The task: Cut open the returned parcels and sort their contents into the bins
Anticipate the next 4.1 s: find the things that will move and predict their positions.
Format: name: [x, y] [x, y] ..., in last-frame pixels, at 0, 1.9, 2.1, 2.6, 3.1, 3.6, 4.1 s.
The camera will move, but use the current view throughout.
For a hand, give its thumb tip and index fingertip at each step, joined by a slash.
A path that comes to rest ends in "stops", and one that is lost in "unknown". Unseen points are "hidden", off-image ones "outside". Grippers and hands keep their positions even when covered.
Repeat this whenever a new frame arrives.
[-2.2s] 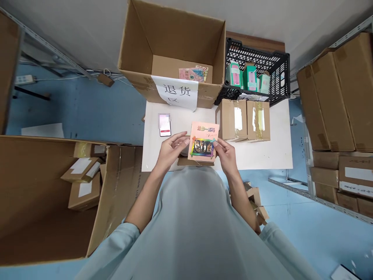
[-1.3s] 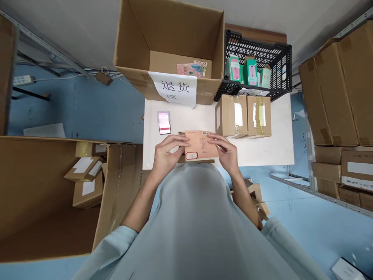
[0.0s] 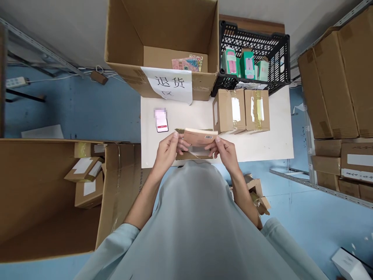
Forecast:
open cardboard box with white wrapping: [195, 152] [195, 152] [195, 152] [195, 152] [192, 145] [205, 158] [267, 208]
right hand: [214, 137]/[208, 147] [203, 150]/[204, 145] [203, 139]/[202, 129] [214, 125]/[211, 121] [209, 144]/[209, 145] [223, 167]/[223, 160] [271, 223]/[264, 208]

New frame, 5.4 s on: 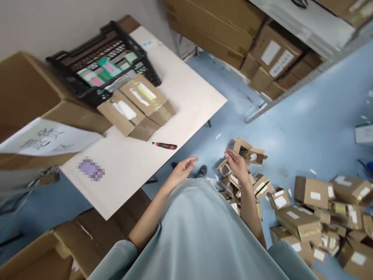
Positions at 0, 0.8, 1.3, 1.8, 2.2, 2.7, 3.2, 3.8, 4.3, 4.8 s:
long taped cardboard parcel: [127, 116] [127, 116] [125, 116] [125, 118] [122, 128] [123, 143] [120, 164] [133, 154] [128, 151] [124, 146]
left hand: [198, 163]/[199, 160] [111, 158]/[123, 154] [127, 136]/[127, 137] [126, 136]/[127, 139] [113, 147]/[118, 150] [108, 170]/[116, 171] [104, 185]/[107, 178] [121, 175]/[112, 166] [111, 169]/[115, 167] [112, 167]/[117, 166]
right hand: [225, 153]/[224, 149] [132, 137]/[135, 134] [132, 117]/[136, 114] [133, 115]/[135, 114] [128, 137]/[131, 136] [116, 124]/[117, 116] [135, 151]/[138, 144] [152, 151]/[153, 142] [138, 139]/[143, 139] [136, 134]/[146, 140]

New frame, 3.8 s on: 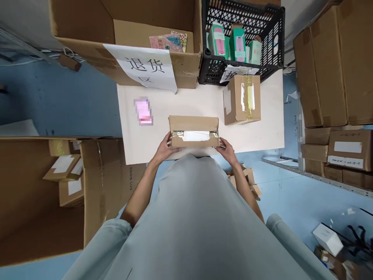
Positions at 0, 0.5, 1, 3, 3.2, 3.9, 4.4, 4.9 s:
long taped cardboard parcel: [194, 132] [195, 129] [193, 120] [193, 125] [188, 128] [189, 127] [190, 131] [192, 135]
left hand: [182, 149]/[173, 130] [180, 138]/[177, 134] [180, 135]/[176, 133] [173, 138]/[173, 135] [168, 133]/[167, 131] [180, 146]/[174, 141] [169, 135]/[164, 131] [172, 140]/[168, 136]
right hand: [215, 147]/[217, 138] [218, 132]/[215, 131] [219, 126]/[213, 131] unknown

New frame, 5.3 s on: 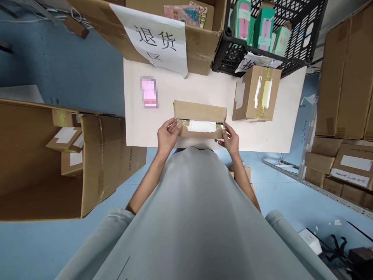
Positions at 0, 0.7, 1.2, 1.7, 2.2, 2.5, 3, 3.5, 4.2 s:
long taped cardboard parcel: [200, 121] [206, 120] [187, 122] [177, 124] [196, 122] [197, 128] [196, 126] [196, 114] [198, 118]
left hand: [182, 125]/[177, 118] [195, 132]/[191, 116] [163, 127]/[163, 120] [148, 124]/[148, 123] [174, 120]/[172, 118] [173, 133]/[172, 131] [174, 127]/[173, 125] [173, 109]/[170, 109] [241, 113]/[239, 105]
right hand: [223, 129]/[223, 122] [231, 128]/[230, 123] [211, 131]/[208, 123] [179, 136]/[173, 128] [220, 123]/[218, 123] [221, 136]/[219, 137] [221, 130]/[220, 132] [221, 115]/[220, 117] [266, 114]/[268, 112]

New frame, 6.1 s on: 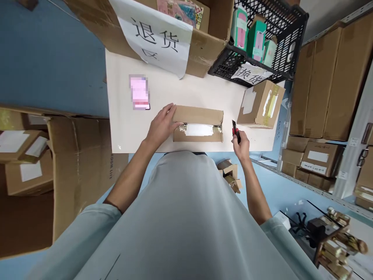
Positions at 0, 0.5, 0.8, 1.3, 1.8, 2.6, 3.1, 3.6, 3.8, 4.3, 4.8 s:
red and black utility knife: [236, 131] [199, 129] [193, 128] [190, 126] [188, 127] [226, 129] [226, 133] [222, 135] [220, 134] [220, 137] [200, 139]
left hand: [182, 122]/[177, 105] [183, 120]/[180, 109] [178, 121]/[179, 107] [177, 122]/[178, 107] [179, 124]/[177, 107] [175, 124]/[172, 106] [176, 123]/[172, 106] [217, 126]/[220, 115] [217, 126]/[220, 115] [217, 126]/[221, 118] [179, 116]/[179, 107]
right hand: [236, 136]/[231, 132] [198, 132]/[198, 128] [194, 132]/[196, 129] [193, 128]/[192, 125] [196, 128]/[192, 128] [239, 131]/[232, 133] [237, 136]/[231, 134] [228, 137]/[225, 136] [226, 139]/[224, 135] [227, 145]/[222, 145] [202, 142]/[197, 141]

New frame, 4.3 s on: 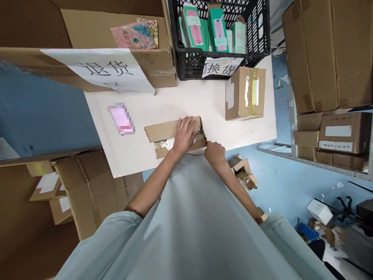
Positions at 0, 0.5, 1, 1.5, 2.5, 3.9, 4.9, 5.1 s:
long taped cardboard parcel: [175, 136] [177, 138] [177, 137] [177, 137] [181, 138] [179, 135] [182, 139] [184, 140]
red and black utility knife: [206, 141] [176, 151] [162, 158] [157, 158] [158, 161] [217, 129] [216, 128] hidden
left hand: [197, 131]/[199, 122] [153, 134]/[152, 125] [153, 135]/[156, 125] [151, 132]/[156, 124] [151, 135]/[155, 127] [196, 145]/[199, 131] [196, 152]/[203, 142] [202, 151]/[209, 146]
right hand: [211, 149]/[208, 149] [177, 155]/[175, 154] [158, 157]/[159, 158] [155, 160]/[160, 158] [164, 169]/[163, 170] [215, 132]/[215, 127] [213, 129]/[210, 128] [206, 131]/[204, 124]

